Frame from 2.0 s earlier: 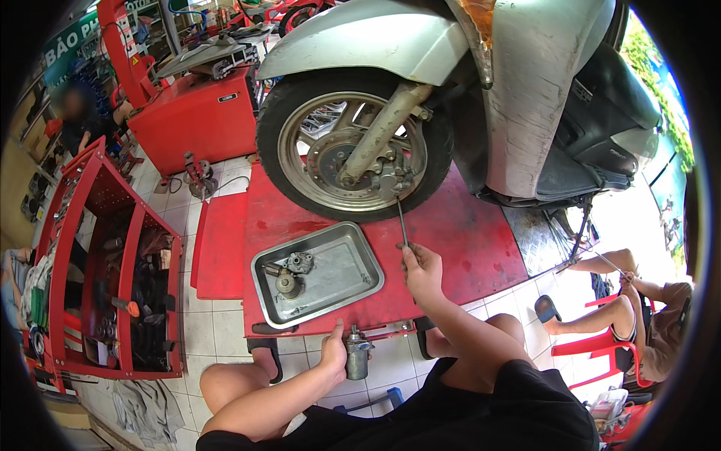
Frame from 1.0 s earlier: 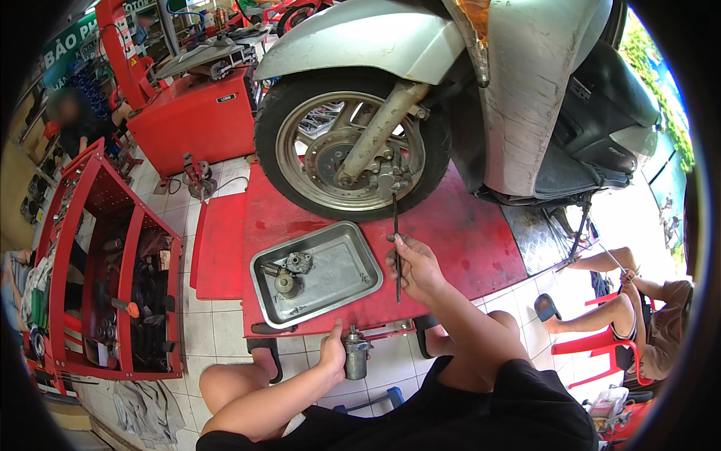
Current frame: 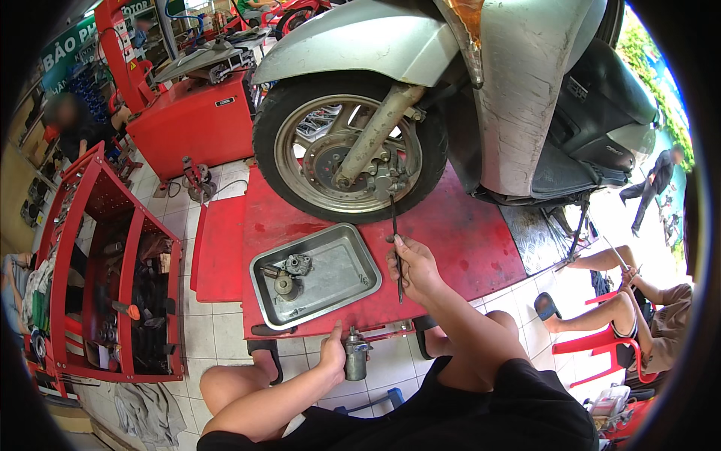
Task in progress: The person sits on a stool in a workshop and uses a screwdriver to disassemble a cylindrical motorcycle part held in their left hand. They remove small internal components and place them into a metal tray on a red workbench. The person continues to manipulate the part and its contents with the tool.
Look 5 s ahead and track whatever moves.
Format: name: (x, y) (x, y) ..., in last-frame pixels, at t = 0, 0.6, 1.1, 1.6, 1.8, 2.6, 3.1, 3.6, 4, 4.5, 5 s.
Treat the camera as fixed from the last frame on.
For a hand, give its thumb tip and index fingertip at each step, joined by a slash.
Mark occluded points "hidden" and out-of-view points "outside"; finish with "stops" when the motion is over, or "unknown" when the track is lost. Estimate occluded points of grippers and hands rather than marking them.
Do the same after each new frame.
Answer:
right hand: (399, 236)/(387, 241) (398, 236)/(388, 241) (399, 236)/(389, 243) (398, 238)/(389, 244) (397, 238)/(388, 244) (395, 246)/(385, 261) (394, 243)/(383, 256) (395, 240)/(382, 254) (399, 235)/(388, 247) stops

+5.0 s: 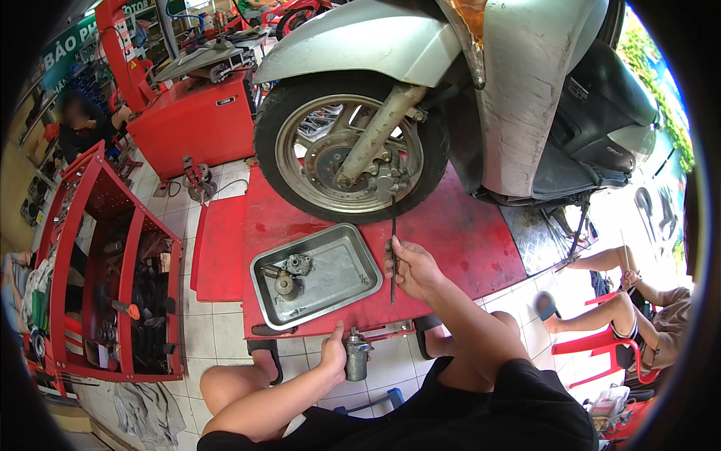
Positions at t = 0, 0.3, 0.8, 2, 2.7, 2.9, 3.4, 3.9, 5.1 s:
long black screwdriver: (394, 249) (398, 248) (397, 249) (395, 249) (394, 249) (396, 249) (391, 248) (403, 249) (377, 254)
right hand: (396, 238)/(388, 249) (401, 236)/(392, 246) (401, 236)/(390, 247) (398, 238)/(388, 249) (397, 238)/(387, 250) (399, 237)/(388, 249) (393, 232)/(385, 245) (398, 233)/(381, 244) (379, 258)/(374, 274)

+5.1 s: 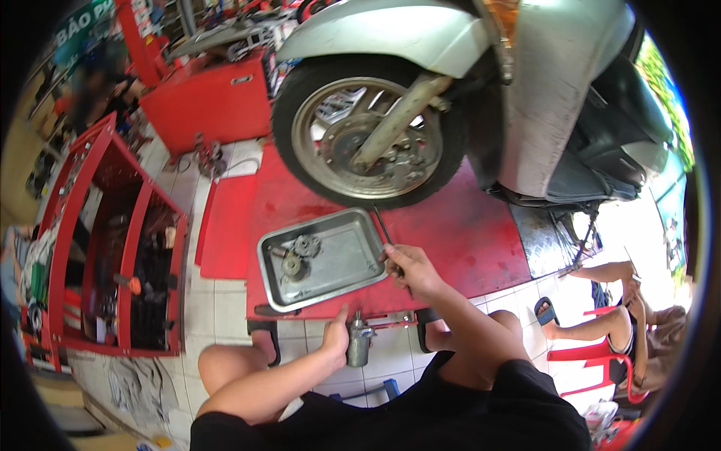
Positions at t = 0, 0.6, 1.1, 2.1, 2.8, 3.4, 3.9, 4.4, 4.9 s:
long black screwdriver: (388, 241) (368, 266) (347, 280) (347, 294) hidden hidden hidden (334, 248) hidden
cylindrical metal motor housing: (357, 351) (322, 304) (342, 317) (334, 336) (327, 337) (348, 326) (348, 316) hidden hidden
cast aluminum motor end cap: (360, 329) (325, 286) (348, 309) (345, 319) (341, 267) hidden hidden hidden hidden
left hand: (342, 304)/(362, 321) (289, 257)/(328, 267) (328, 273)/(344, 273) (326, 270)/(360, 295) (315, 287)/(343, 313) (331, 279)/(361, 310) (325, 266)/(355, 298) (291, 248)/(311, 260) (336, 282)/(332, 275)
right hand: (390, 245)/(383, 261) (356, 298)/(359, 276) (352, 332)/(349, 285) (354, 340)/(350, 307) (349, 287)/(355, 263) (327, 272)/(330, 249) (326, 268)/(327, 250) (337, 263)/(349, 276) (326, 311)/(336, 306)

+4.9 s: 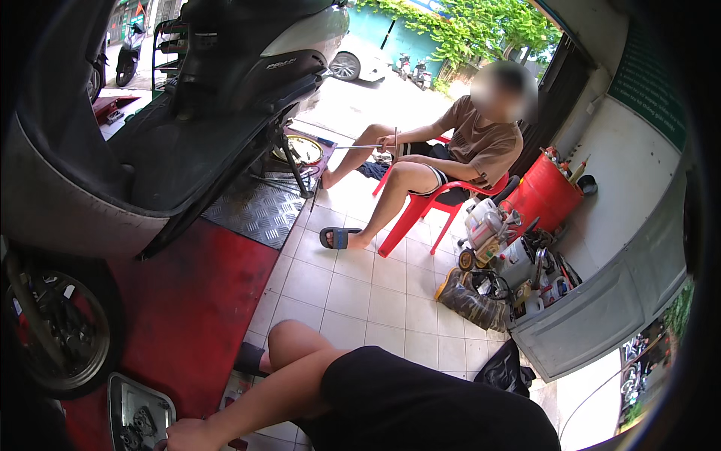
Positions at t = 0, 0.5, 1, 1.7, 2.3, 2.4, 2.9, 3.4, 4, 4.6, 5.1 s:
long black screwdriver: hidden hidden hidden outside (178, 381) (171, 394) hidden hidden (161, 404) (156, 404) (148, 377)
dark motor armature: hidden hidden hidden hidden (185, 412) (181, 418) (125, 384) (130, 399) (131, 397) (129, 388) (129, 388)
left hand: outside/(160, 443) outside outside outside outside outside outside outside/(229, 444) (245, 450)/outside outside (198, 441)/(200, 439)
right hand: outside outside outside outside (168, 394)/(187, 396) (166, 406)/(183, 402) (129, 404)/(125, 389) (148, 410)/(145, 401) (157, 421)/(150, 408) (156, 414)/(155, 409) (147, 388)/(143, 376)

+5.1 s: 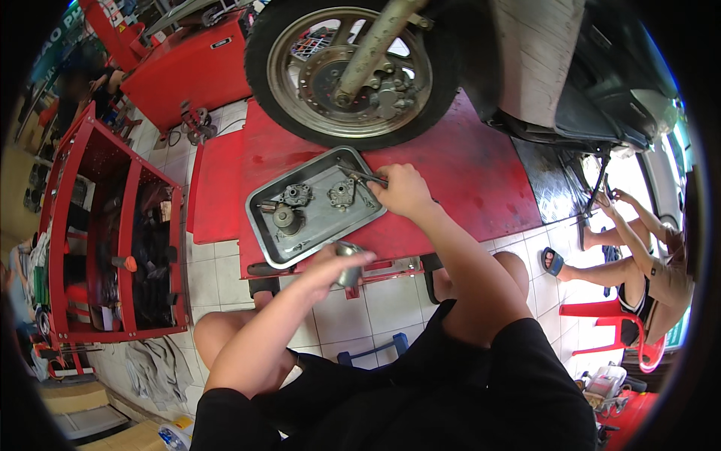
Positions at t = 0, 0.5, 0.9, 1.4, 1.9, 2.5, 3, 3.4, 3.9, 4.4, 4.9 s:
long black screwdriver: (383, 182) (430, 187) (452, 197) (460, 204) (451, 207) (445, 206) (442, 209) (440, 205) (418, 226) (400, 220) (322, 218)
cylindrical metal motor housing: (348, 265) (350, 181) (358, 199) stops
left hand: (369, 255)/(361, 255) (350, 182)/(335, 181) (351, 200)/(332, 189) (348, 207)/(335, 189) (353, 202)/(330, 193) (335, 167)/(308, 179) (319, 164)/(309, 182) (320, 175)/(317, 184) (351, 297)/(345, 287) (354, 323)/(349, 305) (341, 325)/(340, 303)
right hand: (372, 186)/(377, 178) (421, 187)/(424, 185) (444, 194)/(447, 197) (452, 202)/(456, 206) (443, 204)/(448, 208) (434, 205)/(441, 204) (432, 209)/(438, 206) (430, 206)/(436, 202) (419, 233)/(420, 222) (382, 231)/(382, 220) (321, 226)/(324, 219)

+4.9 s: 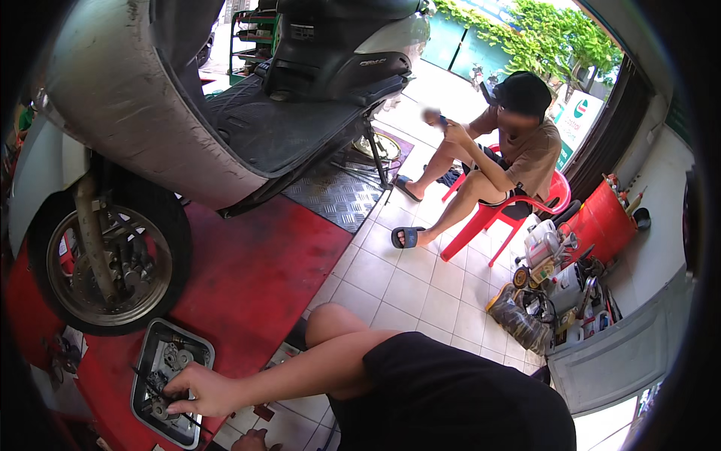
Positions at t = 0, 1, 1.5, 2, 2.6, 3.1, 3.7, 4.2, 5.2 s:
long black screwdriver: (171, 401) (211, 392) (241, 394) (215, 398) (223, 400) (216, 399) (221, 412) stops
right hand: (175, 409)/(174, 400) (200, 382)/(202, 387) (229, 387)/(231, 395) (217, 407)/(224, 412) (219, 402)/(224, 408) (222, 410)/(223, 413) (226, 419)/(228, 422) (226, 418)/(228, 420) (219, 415)/(226, 422)

